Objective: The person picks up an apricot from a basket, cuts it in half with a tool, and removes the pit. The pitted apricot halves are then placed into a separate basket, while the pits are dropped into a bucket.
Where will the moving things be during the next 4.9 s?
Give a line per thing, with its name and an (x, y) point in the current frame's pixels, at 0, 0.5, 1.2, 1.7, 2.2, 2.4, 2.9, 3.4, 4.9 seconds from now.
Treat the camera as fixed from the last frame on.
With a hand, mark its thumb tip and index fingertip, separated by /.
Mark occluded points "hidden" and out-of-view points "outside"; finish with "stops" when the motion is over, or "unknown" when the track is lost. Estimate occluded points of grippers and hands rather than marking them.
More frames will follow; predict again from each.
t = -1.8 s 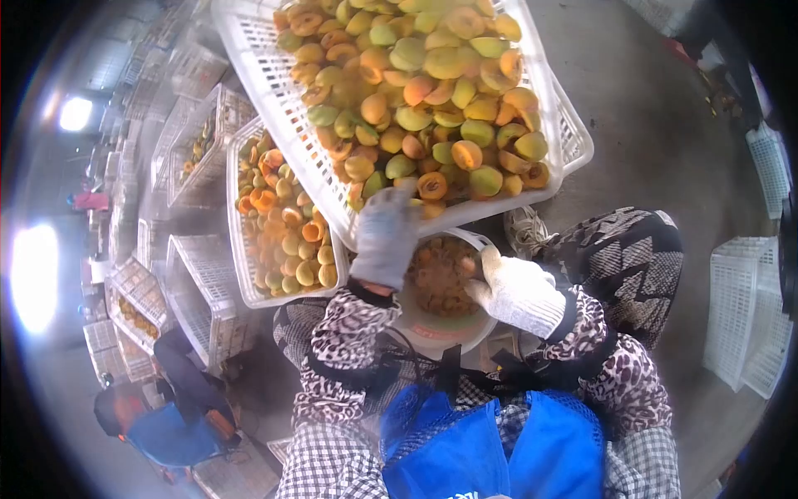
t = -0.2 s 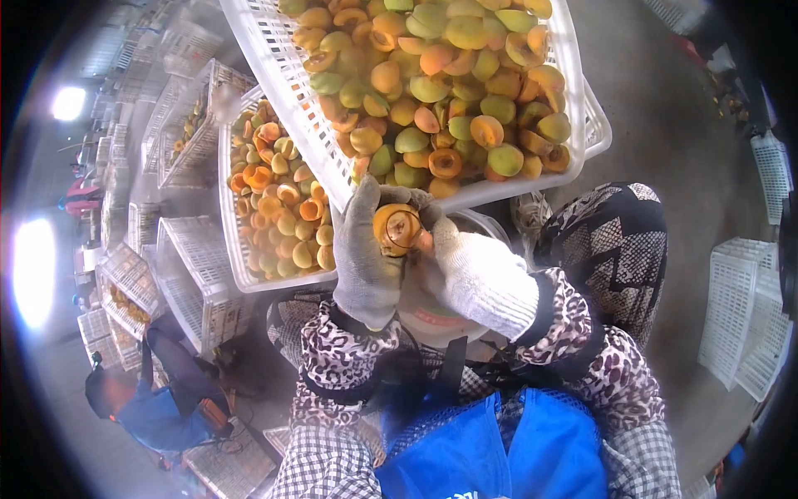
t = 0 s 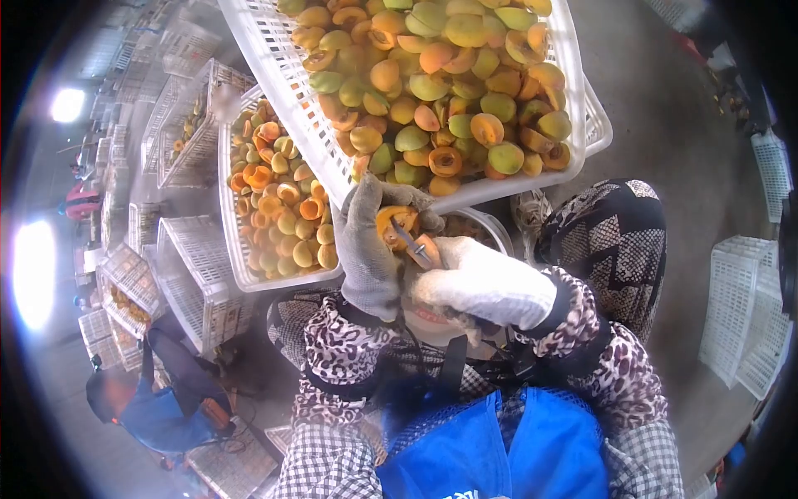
pitting tool with orange handle: (419, 249) (426, 257) (406, 304) (440, 288) (431, 278) (435, 275) (434, 276) (494, 271) (468, 249)
yellow-orange apricot half: (397, 228) (413, 229) (335, 242) hidden hidden hidden hidden hidden hidden
left hand: (362, 183)/(405, 199) (387, 184)/(419, 205) (305, 213)/(333, 212) (266, 170)/(254, 164) (308, 146)/(307, 141) (295, 131)/(299, 126) (323, 134)/(309, 114) (288, 72)/(282, 59) (328, 113)/(361, 98)
right hand: (423, 284)/(422, 288) (428, 286)/(431, 286) (420, 328)/(426, 323) (447, 300)/(460, 285) (431, 297)/(444, 278) (431, 294)/(448, 274) (435, 288)/(451, 272) (497, 283)/(492, 271) (475, 285)/(470, 238)

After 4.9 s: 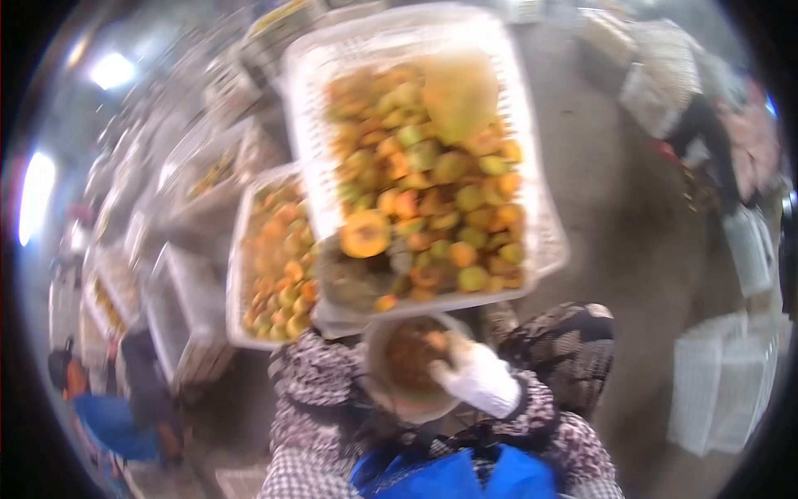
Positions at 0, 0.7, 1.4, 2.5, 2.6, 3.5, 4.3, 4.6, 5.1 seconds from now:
pitting tool with orange handle: (434, 339) (411, 296) (407, 311) (386, 341) (387, 342) (442, 355) (486, 281) (450, 233) (393, 245)
large orange apricot half: (363, 233) (385, 283) (392, 297) (380, 317) (374, 318) hidden hidden hidden hidden
yellow-green apricot half: (421, 155) (421, 155) (421, 155) (421, 155) (421, 155) (421, 155) (393, 194) (406, 255) (344, 261)
left hand: (356, 230)/(378, 223) (367, 262)/(384, 255) (382, 270)/(400, 271) (390, 310)/(396, 307) (363, 291)/(376, 296) (240, 234)/(228, 231) (391, 196)/(397, 184) (410, 263)/(419, 240) (322, 249)/(347, 241)
right hand: (435, 365)/(436, 332) (416, 319)/(427, 301) (408, 341)/(412, 319) (388, 361)/(385, 360) (386, 368)/(384, 358) (450, 362)/(451, 357) (473, 304)/(471, 289) (427, 250)/(419, 242) (396, 266)/(406, 242)

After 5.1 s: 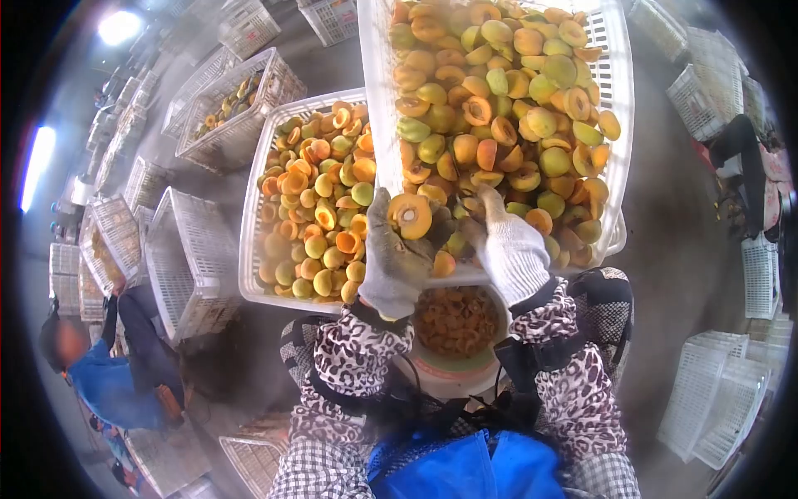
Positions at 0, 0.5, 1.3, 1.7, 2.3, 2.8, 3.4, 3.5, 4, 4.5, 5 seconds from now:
pitting tool with orange handle: (471, 203) (455, 261) (462, 286) (471, 288) (478, 351) (472, 335) (458, 331) (447, 326) (508, 335) (536, 284) (509, 296)
yellow-green apricot half: (409, 216) (432, 247) (457, 265) (473, 267) (451, 288) hidden hidden hidden hidden hidden hidden
yellow apricot half: (500, 218) (496, 209) (496, 209) (496, 209) (496, 209) (496, 209) (496, 209) (496, 209) (496, 209) (539, 262) (506, 283)
left hand: (387, 200)/(417, 191) (454, 246)/(439, 218) (449, 226)/(471, 243) (485, 236)/(492, 249) (463, 268)/(461, 269) (254, 238)/(246, 236) (270, 239)/(256, 228) (265, 244)/(259, 228) (496, 210)/(487, 190) (552, 275)/(550, 244) (497, 247)/(523, 250)
right hand: (473, 229)/(487, 201) (464, 284)/(474, 257) (463, 305)/(456, 299) (473, 312)/(479, 301) (479, 371)/(453, 342) (479, 347)/(489, 330) (468, 342)/(472, 327) (454, 343)/(459, 329) (519, 352)/(520, 335) (541, 313)/(549, 290) (515, 324)/(528, 304)

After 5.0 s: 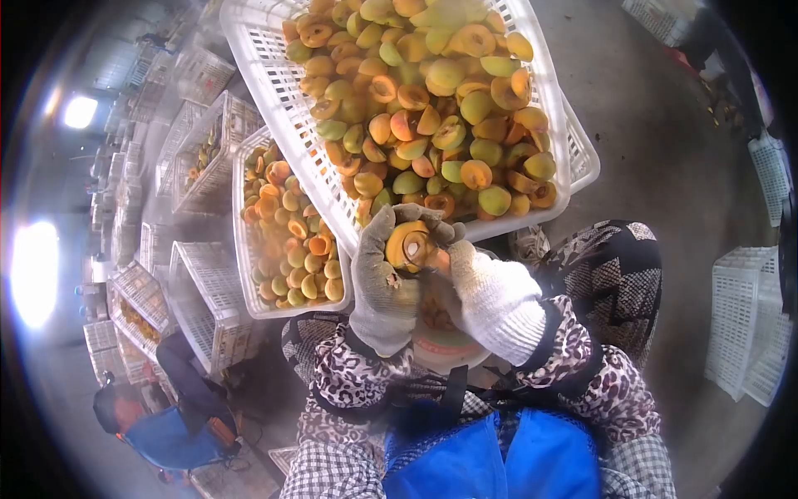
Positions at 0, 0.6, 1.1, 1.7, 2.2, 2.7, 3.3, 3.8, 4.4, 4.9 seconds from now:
pitting tool with orange handle: (433, 258) (431, 285) (434, 289) (433, 315) (475, 303) (471, 277) (430, 258) (407, 272) (427, 278) (418, 280)
yellow apricot half: (409, 247) (410, 261) (417, 263) (310, 276) hidden hidden hidden hidden hidden hidden
pale yellow apricot half: hidden hidden hidden hidden hidden (381, 181) (390, 237) (376, 249) (404, 253) (410, 256)
left hand: (382, 216)/(416, 210) (388, 217)/(423, 237) (405, 222)/(427, 244) (287, 267)/(301, 258) (349, 146)/(347, 133) (384, 194)/(378, 162) (359, 222)/(392, 208) (335, 236)/(371, 208) (374, 223)/(407, 224) (398, 225)/(414, 233)
right hand: (447, 285)/(458, 263) (429, 316)/(433, 316) (437, 320)/(432, 305) (438, 330)/(451, 313) (488, 310)/(495, 304) (472, 298)/(479, 261) (427, 292)/(433, 272) (406, 302)/(408, 279) (429, 310)/(419, 294) (419, 312)/(421, 310)

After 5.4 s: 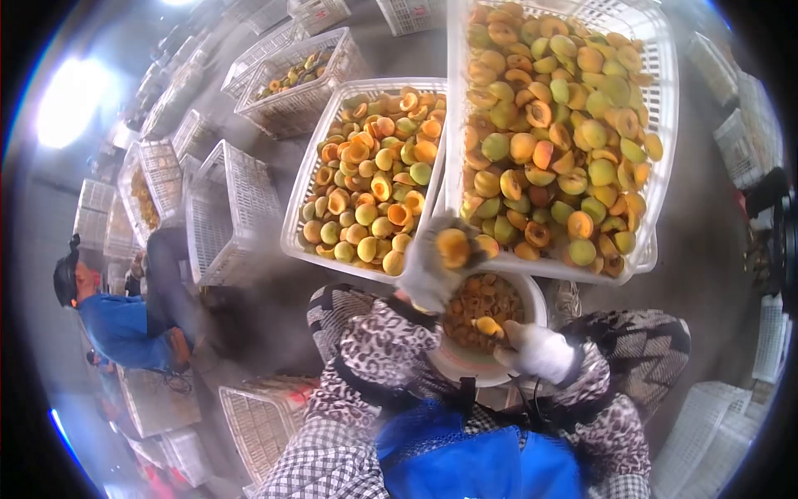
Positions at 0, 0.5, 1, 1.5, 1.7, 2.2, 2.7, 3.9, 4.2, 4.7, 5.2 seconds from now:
pitting tool with orange handle: (501, 333) (515, 336) (585, 308) (555, 286) (546, 282) (517, 293) (505, 296) (501, 301) (480, 332) (515, 338) (568, 308)
orange apricot half: (580, 225) (580, 225) (575, 227) (542, 257) (510, 265) (507, 275) (510, 274) (505, 273) (433, 242) hidden hidden
left hand: (464, 220)/(469, 224) (414, 134)/(399, 123) (576, 236)/(578, 213) (547, 224)/(571, 237) (524, 248)/(522, 233) (533, 263)/(528, 249) (523, 232)/(533, 257) (515, 236)/(514, 263) (418, 210)/(426, 223) (362, 178)/(346, 168) (523, 203)/(522, 179)
right hand: (502, 352)/(506, 341) (530, 352)/(536, 341) (581, 324)/(592, 314) (553, 311)/(564, 294) (544, 308)/(558, 293) (512, 330)/(529, 307) (501, 319)/(508, 312) (495, 323)/(499, 331) (477, 348)/(486, 339) (519, 351)/(531, 344) (565, 325)/(575, 315)

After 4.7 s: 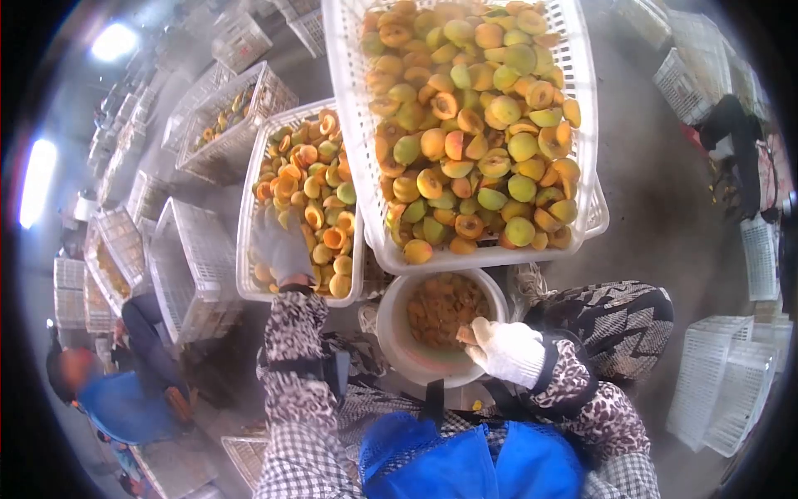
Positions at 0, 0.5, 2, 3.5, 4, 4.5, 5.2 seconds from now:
pitting tool with orange handle: (465, 334) (507, 295) (444, 299) (463, 333) (444, 327) (435, 316) (424, 314)
orange apricot half: (429, 183) hidden (424, 272) hidden hidden hidden hidden
left hand: (288, 213)/(273, 207) (442, 200)/(436, 175) (402, 227)/(434, 251) (304, 175)/(289, 164) (282, 138)/(266, 140) (314, 128)/(300, 118) (321, 135)/(305, 119)
right hand: (473, 347)/(484, 337) (508, 313)/(518, 299) (439, 329)/(429, 321) (477, 349)/(482, 336) (450, 323)/(455, 309) (435, 312)/(442, 296) (428, 322)/(436, 299)

